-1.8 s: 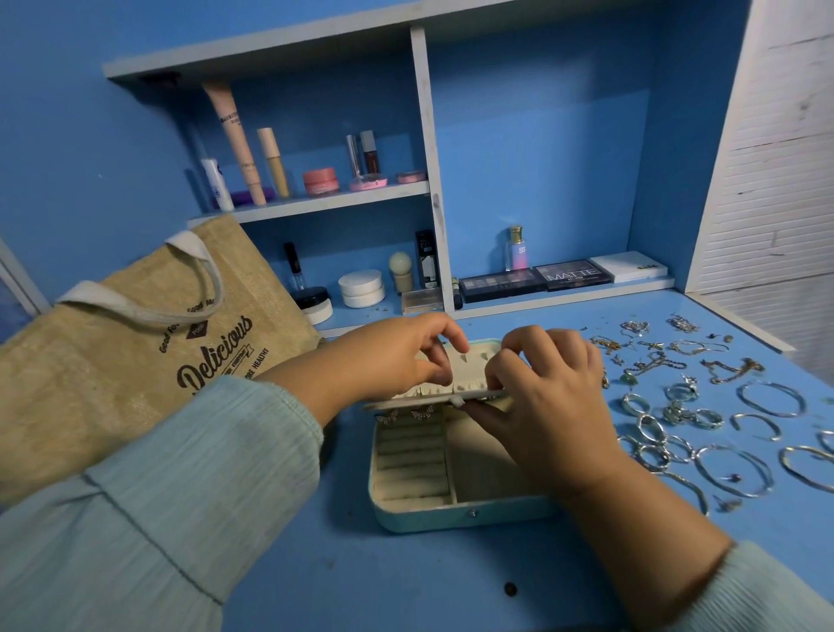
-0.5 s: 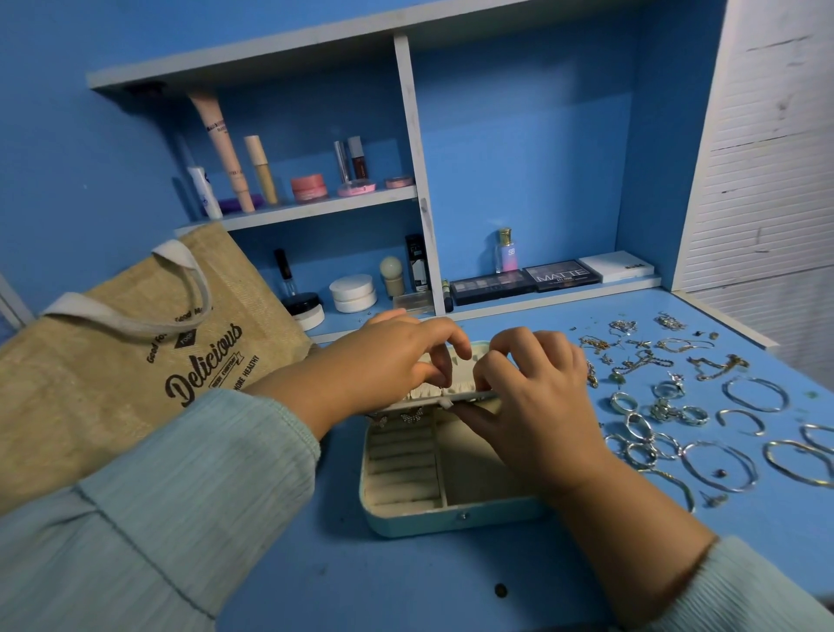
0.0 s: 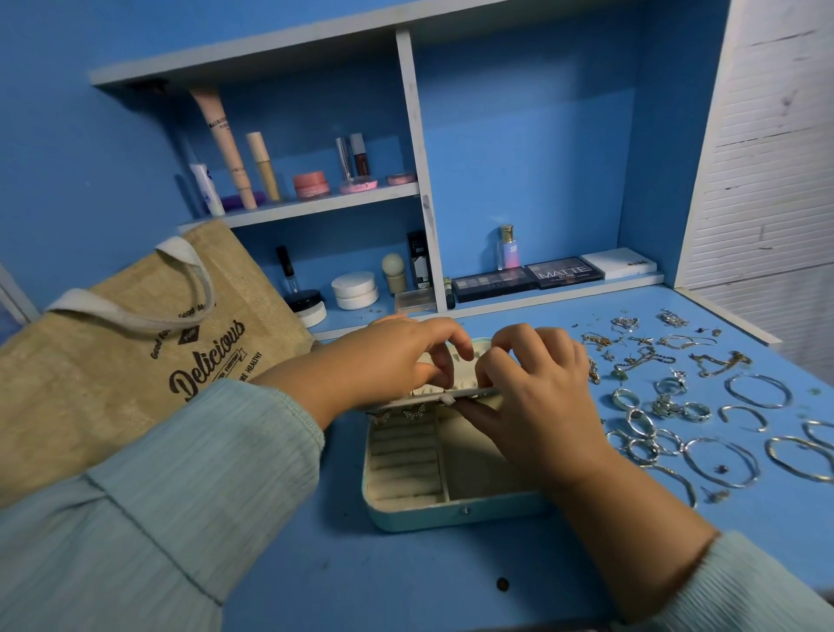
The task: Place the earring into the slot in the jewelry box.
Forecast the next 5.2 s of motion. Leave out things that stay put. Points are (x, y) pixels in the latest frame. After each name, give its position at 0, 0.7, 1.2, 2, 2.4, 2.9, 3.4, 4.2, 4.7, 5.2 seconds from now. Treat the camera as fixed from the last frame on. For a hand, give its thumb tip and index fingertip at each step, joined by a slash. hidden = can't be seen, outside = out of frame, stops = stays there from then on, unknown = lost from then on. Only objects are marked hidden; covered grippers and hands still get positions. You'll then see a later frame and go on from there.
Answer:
cream earring panel of the jewelry box: (430, 397) (429, 399) (429, 397) (427, 398) (429, 401) (429, 396) (429, 398) (450, 391) (450, 375) (460, 379)
left hand: (452, 368)/(476, 354) (453, 376)/(474, 360) (454, 377)/(449, 385) (454, 378)/(457, 386) (451, 385)/(453, 390) (450, 381)/(432, 388) (454, 384)/(458, 394) (441, 380)/(442, 378) (425, 339)/(434, 346) (452, 349)/(457, 344)
right hand: (454, 391)/(488, 366) (455, 392)/(487, 370) (453, 391)/(489, 370) (454, 392)/(489, 371) (453, 394)/(488, 375) (456, 390)/(487, 371) (458, 391)/(486, 372) (464, 389)/(479, 354) (524, 329)/(505, 338) (518, 347)/(516, 350)

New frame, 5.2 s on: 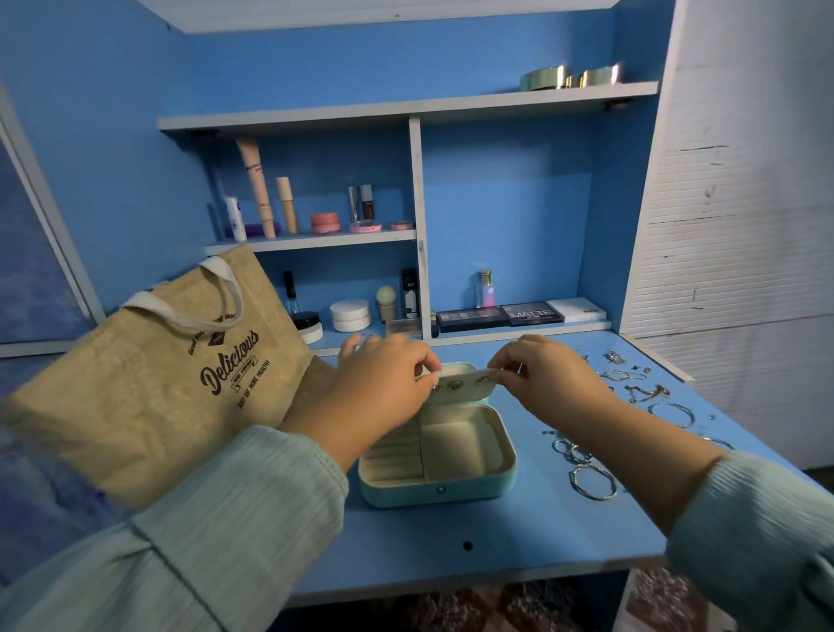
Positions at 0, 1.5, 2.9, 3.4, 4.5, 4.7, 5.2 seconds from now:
left hand: (439, 362)/(442, 359) (583, 391)/(583, 386) (593, 361)/(592, 368) (595, 362)/(595, 368) (591, 376)/(595, 380) (591, 374)/(596, 379) (585, 376)/(589, 383)
right hand: (489, 365)/(487, 367) (662, 405)/(651, 399) (662, 363)/(635, 363) (682, 382)/(666, 384) (693, 409)/(693, 412) (696, 407)/(692, 411) (695, 408)/(685, 411)

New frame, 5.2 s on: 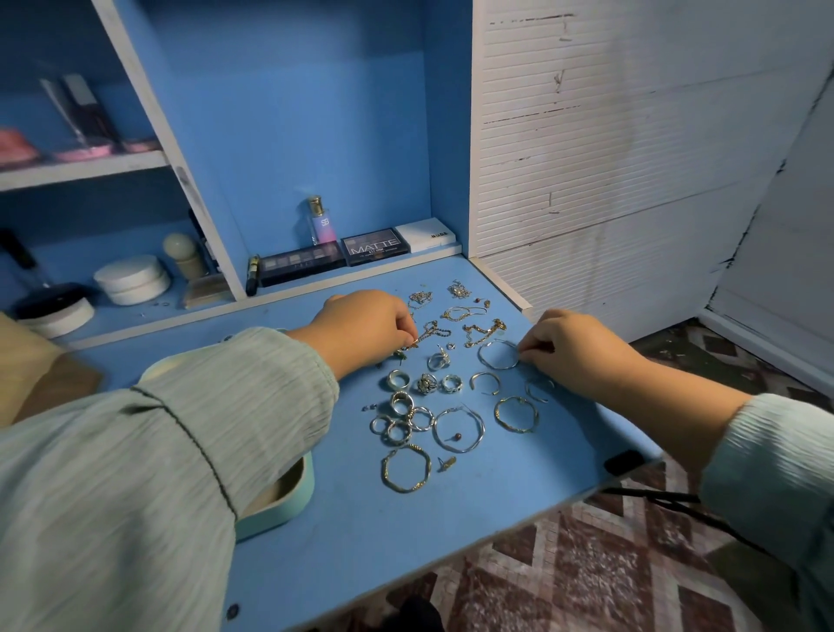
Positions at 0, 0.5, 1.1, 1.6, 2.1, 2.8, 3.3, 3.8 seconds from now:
cream earring panel of the jewelry box: hidden hidden (254, 435) (254, 435) (254, 435) (254, 435) (238, 420) (193, 369)
green and gold stud earring: hidden (375, 363) (342, 367) (321, 363) (310, 372) (265, 382) (184, 427) (175, 405)
left hand: (411, 330)/(416, 337) (373, 346)/(376, 349) (344, 361)/(348, 357) (322, 365)/(332, 351) (310, 371)/(325, 358) (269, 382)/(280, 369) (182, 422)/(194, 406) (162, 403)/(177, 381)
right hand: (523, 347)/(516, 349) (416, 382)/(408, 377) (364, 391)/(357, 395) (364, 394)/(367, 399) (380, 388)/(377, 394) (338, 389)/(348, 391) (289, 364)/(285, 381) (261, 324)/(256, 345)

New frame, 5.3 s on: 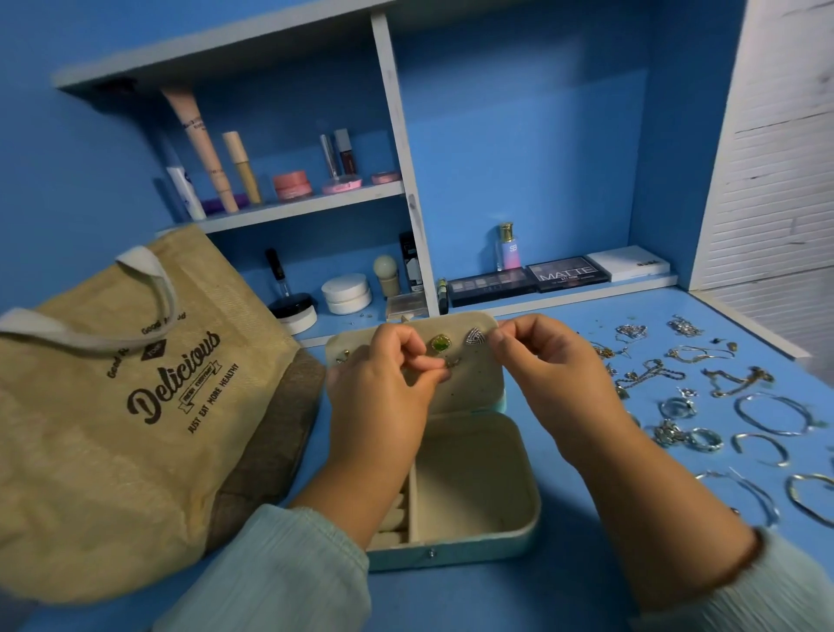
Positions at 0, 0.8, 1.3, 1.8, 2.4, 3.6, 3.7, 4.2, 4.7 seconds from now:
cream earring panel of the jewelry box: (430, 369) (438, 371) (439, 367) (454, 403) (466, 433) (470, 436) (470, 436) (471, 437) (468, 420)
green and gold stud earring: (447, 365) (424, 363) (411, 361) hidden hidden hidden hidden hidden hidden
left hand: (457, 369)/(436, 348) (443, 360)/(429, 346) (437, 369)/(414, 323) (432, 424)/(428, 408) (416, 456)/(424, 442) (424, 456)/(429, 452) (419, 458)/(427, 448) (404, 454)/(423, 440) (435, 468)/(438, 443)
right hand: (490, 331)/(491, 344) (489, 330)/(492, 345) (492, 325)/(490, 336) (474, 372)/(483, 365) (457, 429)/(440, 427) (455, 432)/(444, 439) (449, 431)/(443, 441) (451, 426)/(443, 431) (491, 408)/(480, 412)

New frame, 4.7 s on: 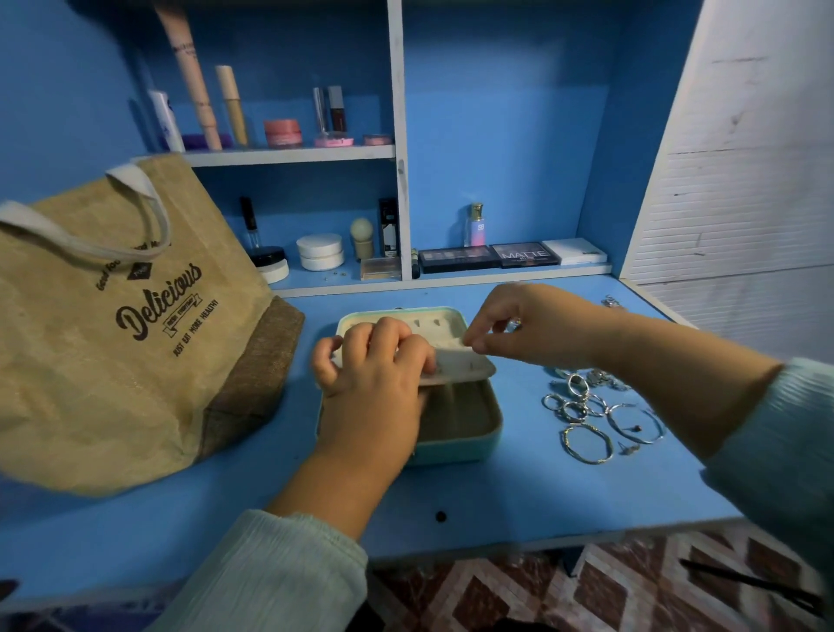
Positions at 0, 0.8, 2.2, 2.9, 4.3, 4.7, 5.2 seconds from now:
cream earring panel of the jewelry box: (439, 362) (346, 373) (357, 375) stops
left hand: (414, 394)/(423, 368) (502, 378)/(488, 376) (539, 367)/(552, 369) (534, 372)/(551, 366) (700, 366)/(712, 375) (688, 360)/(714, 374) (717, 363)/(708, 370)
right hand: (469, 341)/(458, 346) (577, 375)/(572, 384) (631, 449)/(606, 426) (636, 445)/(620, 439) (764, 405)/(758, 411) stops

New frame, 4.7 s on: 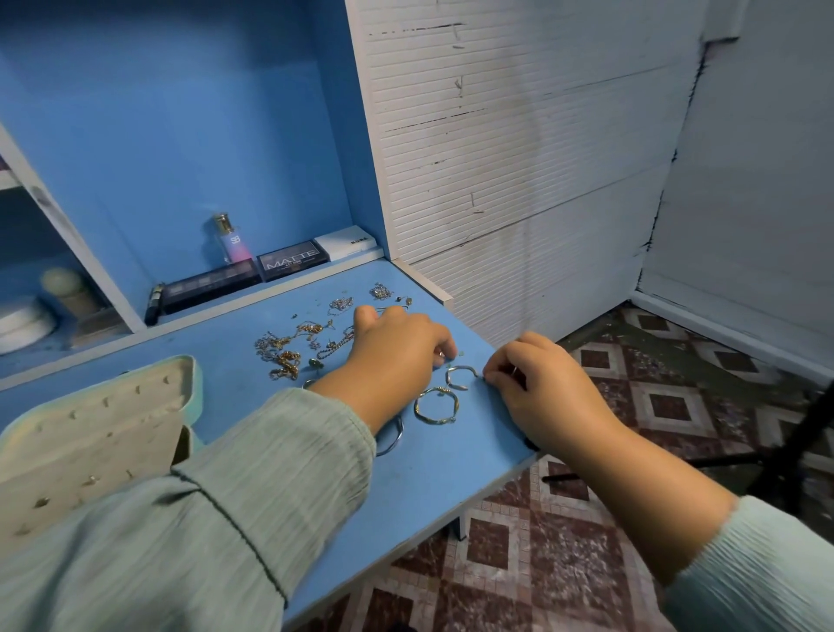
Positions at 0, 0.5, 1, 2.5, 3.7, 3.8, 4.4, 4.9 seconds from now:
cream earring panel of the jewelry box: (76, 480) (76, 480) (76, 480) (126, 390) (150, 389) (157, 388) (130, 445) (129, 450)
left hand: (430, 338)/(456, 344) (448, 335)/(449, 342) (348, 346)/(361, 353) (17, 307)/(39, 315) (10, 337)/(25, 345) (5, 338)/(25, 342) (106, 390)/(109, 408) (129, 405)/(133, 416)
right hand: (489, 362)/(485, 368) (487, 362)/(484, 368) (396, 396)/(391, 407) (122, 373)/(104, 377) (120, 378)/(130, 366) (123, 382)/(135, 350) (135, 440)/(138, 425) (132, 447)/(141, 432)

